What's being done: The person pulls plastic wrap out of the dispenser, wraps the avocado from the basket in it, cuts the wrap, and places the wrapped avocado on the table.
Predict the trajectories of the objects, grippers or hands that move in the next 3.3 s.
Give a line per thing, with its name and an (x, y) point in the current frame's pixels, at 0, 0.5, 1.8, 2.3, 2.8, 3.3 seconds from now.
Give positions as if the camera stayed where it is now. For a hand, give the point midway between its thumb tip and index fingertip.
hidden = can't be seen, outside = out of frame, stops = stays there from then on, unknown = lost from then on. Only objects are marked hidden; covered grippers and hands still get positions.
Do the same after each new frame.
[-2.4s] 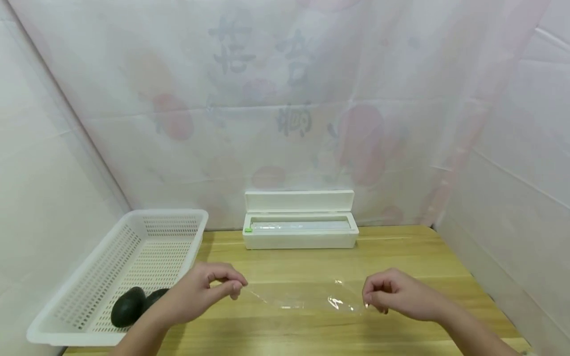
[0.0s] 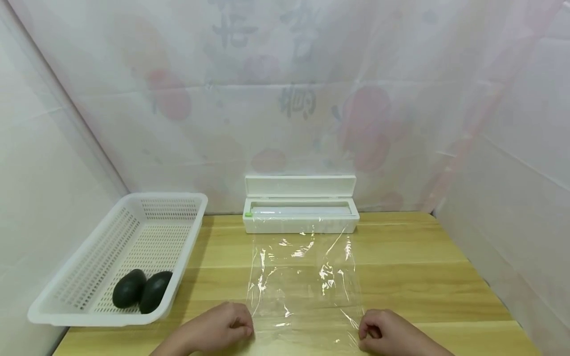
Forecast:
left hand: (258, 339) (262, 339) (216, 284) (169, 272) (175, 280) (177, 279)

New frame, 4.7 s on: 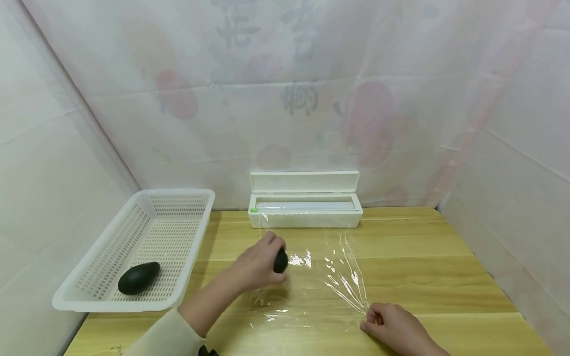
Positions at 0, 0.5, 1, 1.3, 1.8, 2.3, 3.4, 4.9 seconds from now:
clear plastic wrap sheet: (309, 277) (310, 271) (309, 271) (309, 270) (309, 270) (308, 270) (308, 271) (308, 261)
dark green avocado: (277, 261) (311, 283) (310, 286) (310, 286) (308, 287) stops
left hand: (295, 265) (333, 287) (333, 288) (333, 288) (326, 288) (290, 308) (260, 334) (288, 278)
right hand: (374, 329) (374, 330) (374, 330) (374, 330) (374, 330) (375, 329) (371, 338) (369, 292)

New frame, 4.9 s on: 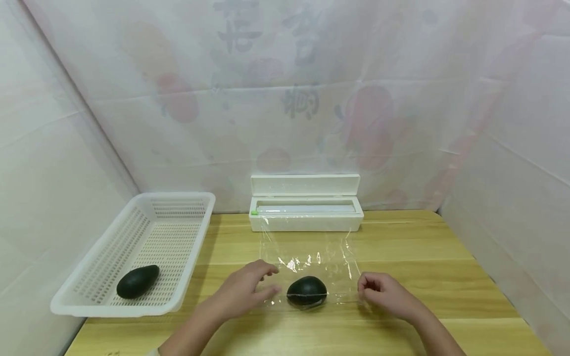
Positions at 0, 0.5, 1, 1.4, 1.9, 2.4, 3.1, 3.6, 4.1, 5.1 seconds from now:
clear plastic wrap sheet: (309, 265) (309, 261) (309, 260) (309, 253) (309, 255) (308, 253) (309, 250) (308, 249) stops
dark green avocado: (306, 292) (309, 290) (309, 288) (308, 285) (306, 283) (308, 282) (308, 279) (308, 275) (308, 272) (307, 266)
left hand: (289, 282) (319, 290) (319, 282) (316, 274) (314, 265) (322, 287) (322, 281) (321, 274) (317, 274) (315, 267)
right hand: (370, 296) (369, 291) (350, 271) (319, 283) (319, 278) (321, 277) (322, 270) (317, 282) (318, 276) (317, 270)

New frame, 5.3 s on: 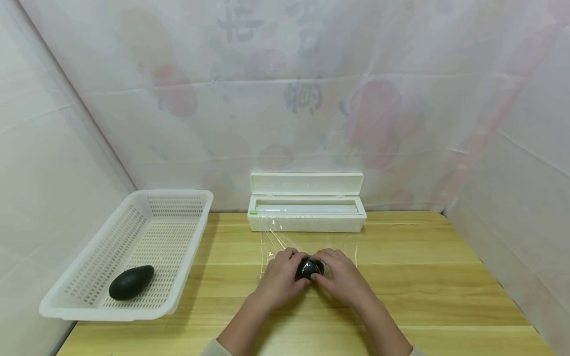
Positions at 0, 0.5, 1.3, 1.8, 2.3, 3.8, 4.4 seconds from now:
dark green avocado: (309, 268) (308, 263) (308, 256) (307, 251) (306, 245) (303, 238) (303, 238)
left hand: (317, 271) (314, 258) (316, 256) (314, 251) (313, 245) (299, 236) (301, 238)
right hand: (319, 271) (318, 268) (318, 258) (320, 253) (319, 248) (328, 237) (328, 233)

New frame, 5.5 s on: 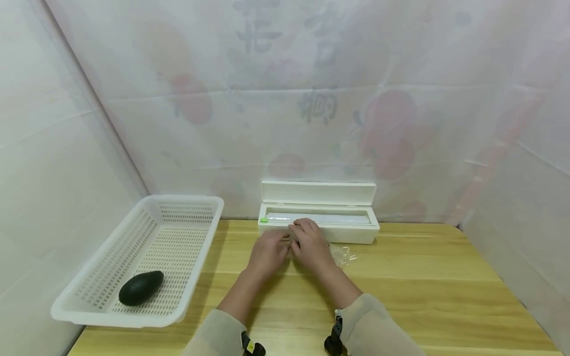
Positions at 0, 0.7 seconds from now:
left hand: (297, 241) (280, 222)

